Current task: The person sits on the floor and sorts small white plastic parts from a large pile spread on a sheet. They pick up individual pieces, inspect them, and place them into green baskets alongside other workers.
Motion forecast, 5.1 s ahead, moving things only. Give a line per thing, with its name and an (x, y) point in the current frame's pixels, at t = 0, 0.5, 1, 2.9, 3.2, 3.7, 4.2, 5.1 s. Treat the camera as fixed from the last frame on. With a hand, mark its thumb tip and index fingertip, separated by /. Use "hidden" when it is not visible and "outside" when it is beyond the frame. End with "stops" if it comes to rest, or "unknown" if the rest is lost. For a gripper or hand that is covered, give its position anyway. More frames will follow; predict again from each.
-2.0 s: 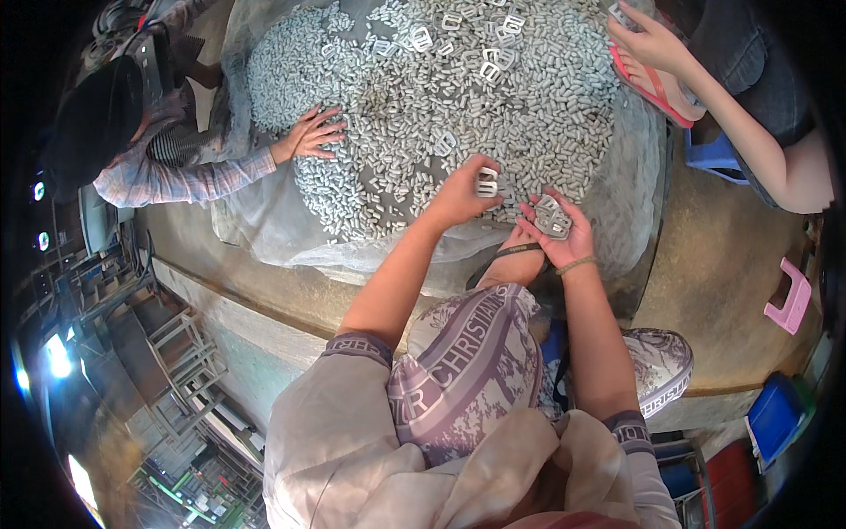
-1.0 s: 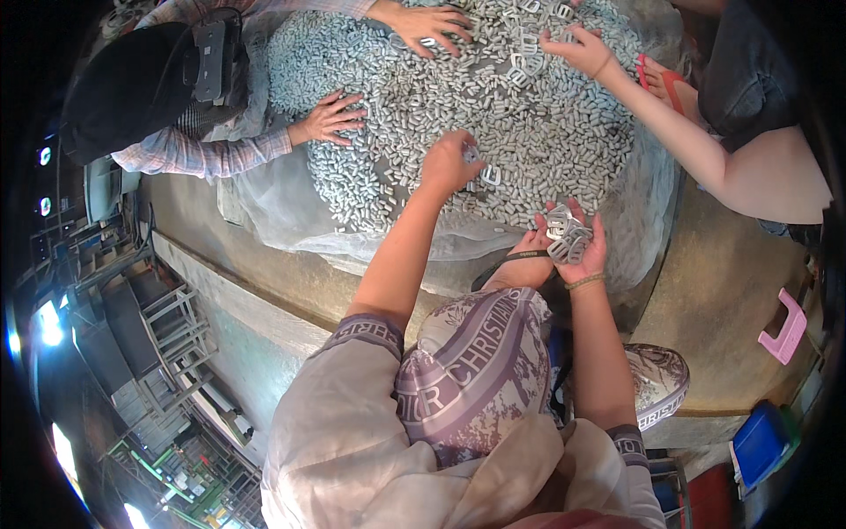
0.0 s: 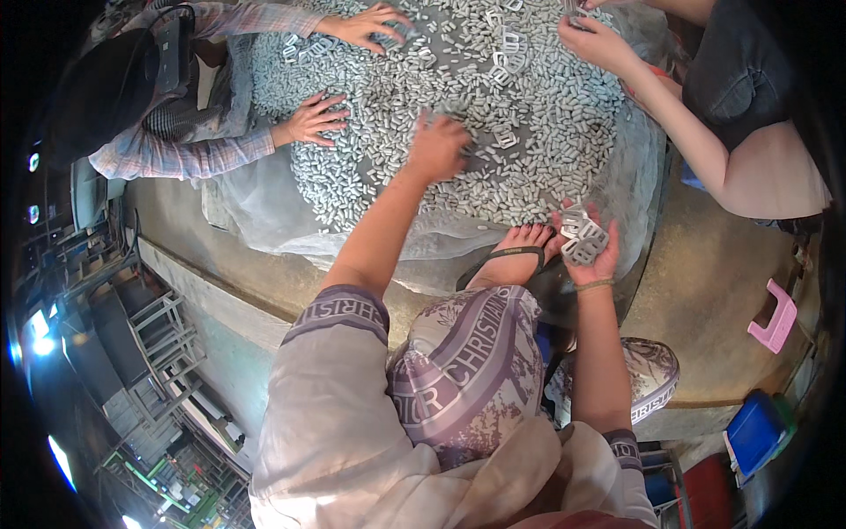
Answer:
handful of metal buckles: (582, 237) (566, 228) (562, 226) (612, 239) (601, 239) (599, 236) (597, 238) (535, 171)
silver metal buckle: (505, 136) (511, 131) (544, 175) hidden hidden hidden hidden hidden
left hand: (463, 159)/(467, 142) (504, 139)/(501, 129) (534, 184)/(535, 169) (476, 97)/(467, 72) (516, 97)/(508, 75) (482, 86)/(467, 75) (500, 137)/(501, 119) (514, 143)/(539, 142)
right hand: (614, 220)/(589, 202) (599, 209)/(570, 191) (595, 207)/(563, 186) (648, 230)/(620, 203) (639, 227)/(609, 202) (638, 225)/(606, 201) (633, 226)/(602, 202) (565, 156)/(555, 143)

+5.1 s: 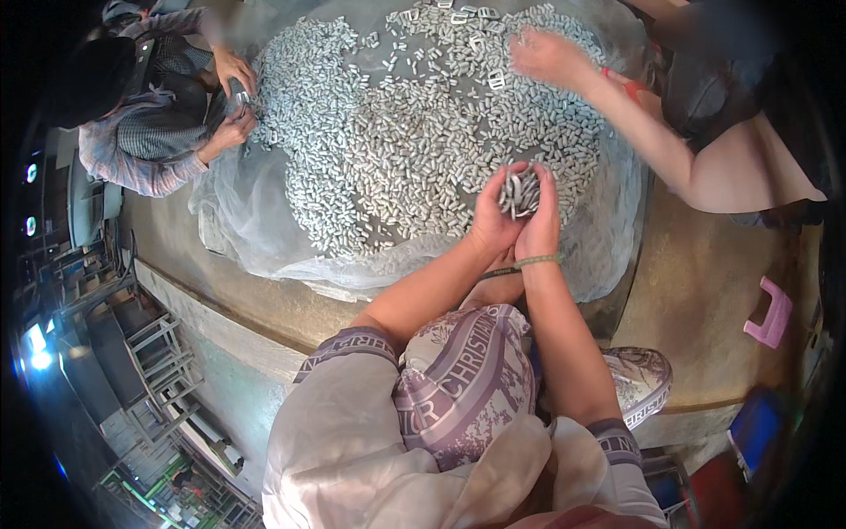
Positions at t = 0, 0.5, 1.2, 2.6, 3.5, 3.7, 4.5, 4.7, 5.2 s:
handful of metal buckles: (520, 193) (500, 147) (498, 175) hidden hidden hidden hidden hidden hidden
silver metal buckle: hidden hidden hidden (548, 238) (560, 259) (552, 256) (545, 183) stops
left hand: (498, 168)/(523, 165) (463, 128)/(491, 124) (472, 165)/(509, 164) (536, 175)/(537, 158) (508, 167)/(508, 146) (509, 134)/(507, 114) (493, 158)/(493, 150) (514, 198)/(508, 170) (490, 177)/(481, 166)
right hand: (548, 177)/(539, 164) (570, 209)/(558, 196) (493, 202)/(502, 178) (572, 225)/(549, 223) (564, 245)/(560, 231) (556, 238)/(550, 228) (544, 190)/(545, 173) (546, 194)/(555, 183) (546, 198)/(557, 176)

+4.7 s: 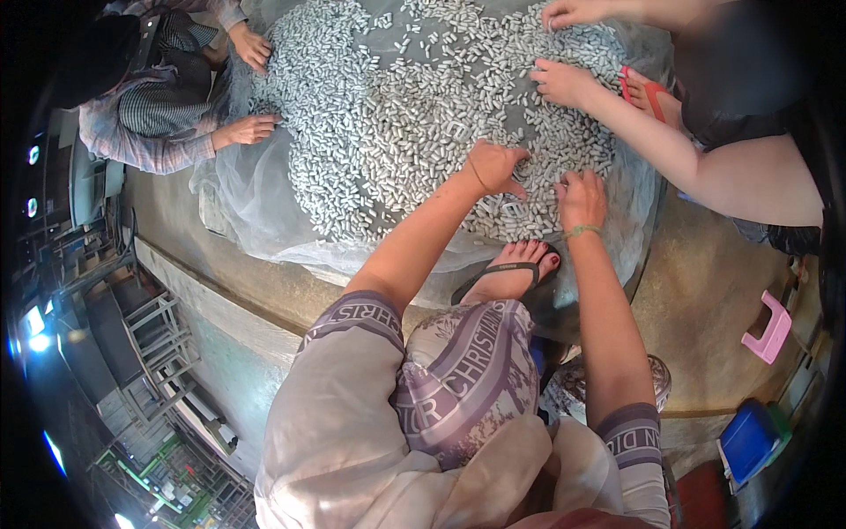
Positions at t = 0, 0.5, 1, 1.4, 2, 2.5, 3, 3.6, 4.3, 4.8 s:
silver metal buckle: (563, 183) (560, 184) (572, 184) (567, 203) (541, 185) (533, 188) (550, 230) (548, 210) hidden hidden
small stack of metal buckles: hidden hidden (455, 151) (451, 146) (458, 174) (461, 184) (475, 197) (464, 183) (475, 146) (483, 119)
left hand: (523, 191)/(519, 162) (500, 168)/(492, 156) (470, 162)/(465, 152) (462, 163)/(458, 139) (468, 188)/(460, 172) (473, 200)/(470, 180) (483, 213)/(479, 185) (480, 192)/(470, 183) (499, 162)/(519, 164) (455, 99)/(476, 93)
right hand: (557, 189)/(567, 178) (556, 193)/(569, 172) (579, 179)/(579, 177) (564, 177)/(562, 174) (529, 194)/(541, 177) (525, 195)/(537, 193) (545, 209)/(547, 201) (534, 209)/(541, 200) (484, 185)/(508, 154) (575, 242)/(594, 219)

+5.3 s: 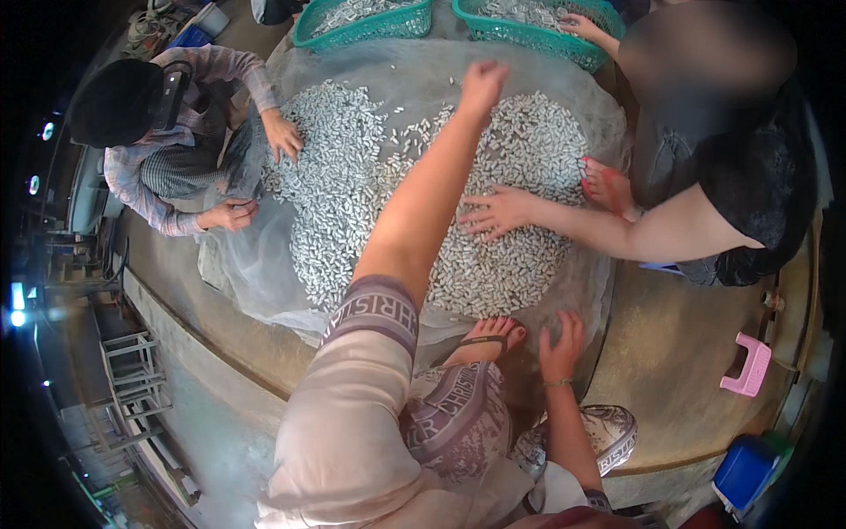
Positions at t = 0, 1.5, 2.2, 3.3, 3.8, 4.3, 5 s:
left hand: (507, 66)/(494, 63) (450, 224)/(446, 211) (462, 229)/(459, 223) (497, 210)/(500, 202) (536, 294)/(549, 272) (385, 178)/(380, 163) (382, 193)/(381, 183)
right hand: (547, 330)/(561, 313) (542, 329)/(551, 315) (545, 330)/(554, 316) (545, 328)/(553, 315) (546, 324)/(558, 309) (560, 326)/(580, 310) (568, 327)/(590, 311)

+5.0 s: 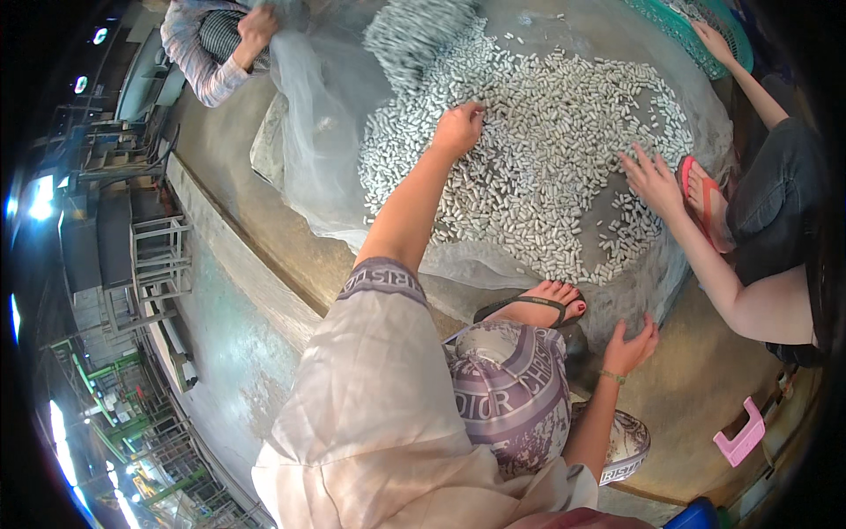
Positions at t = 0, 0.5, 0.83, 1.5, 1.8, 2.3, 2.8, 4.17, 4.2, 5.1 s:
left hand: (480, 118)/(481, 108) (457, 87)/(439, 62) (508, 138)/(503, 105) (461, 78)/(461, 69) (465, 85)/(460, 81) (595, 38)/(589, 41) (435, 110)/(402, 111) (550, 191)/(543, 155) (555, 216)/(559, 179) (572, 143)/(565, 116)
right hand: (624, 321)/(649, 314) (619, 323)/(643, 311) (619, 321)/(643, 311) (633, 338)/(654, 332) (626, 329)/(648, 322) (627, 334)/(649, 328) (628, 332)/(651, 325) (607, 317)/(615, 321) (608, 317)/(611, 325) (615, 325)/(612, 323)

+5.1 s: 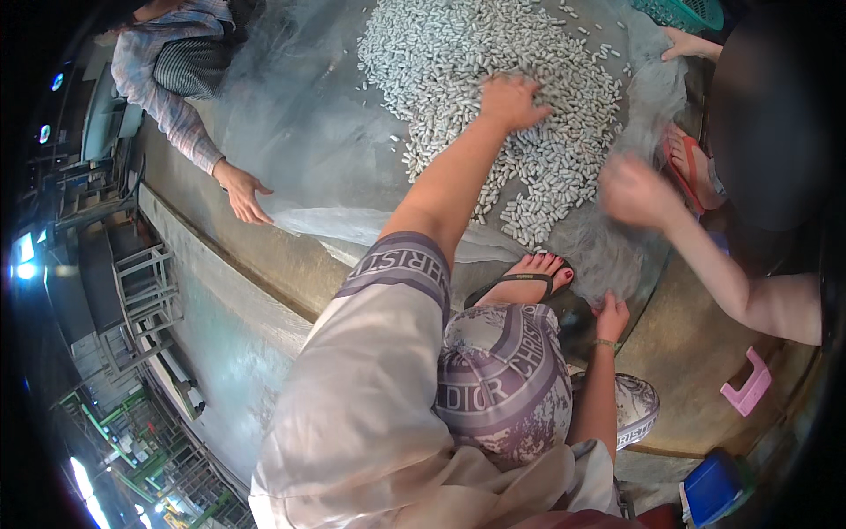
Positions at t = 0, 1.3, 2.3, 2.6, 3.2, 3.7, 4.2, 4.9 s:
gray mesh sheet: (456, 132) (419, 63) (419, 63) (419, 63) (419, 63) (446, 139) (436, 153) (447, 128)
left hand: (545, 114)/(535, 88) (492, 261)/(509, 228) (526, 222)/(536, 215) (505, 249)/(516, 237) (537, 232)/(544, 225) (475, 225)/(471, 218) (433, 231)/(440, 218) (467, 255)/(463, 242)
right hand: (608, 291)/(605, 290) (601, 269)/(604, 260) (661, 312)/(666, 304) (677, 323)/(678, 318) (663, 314)/(665, 310) stops

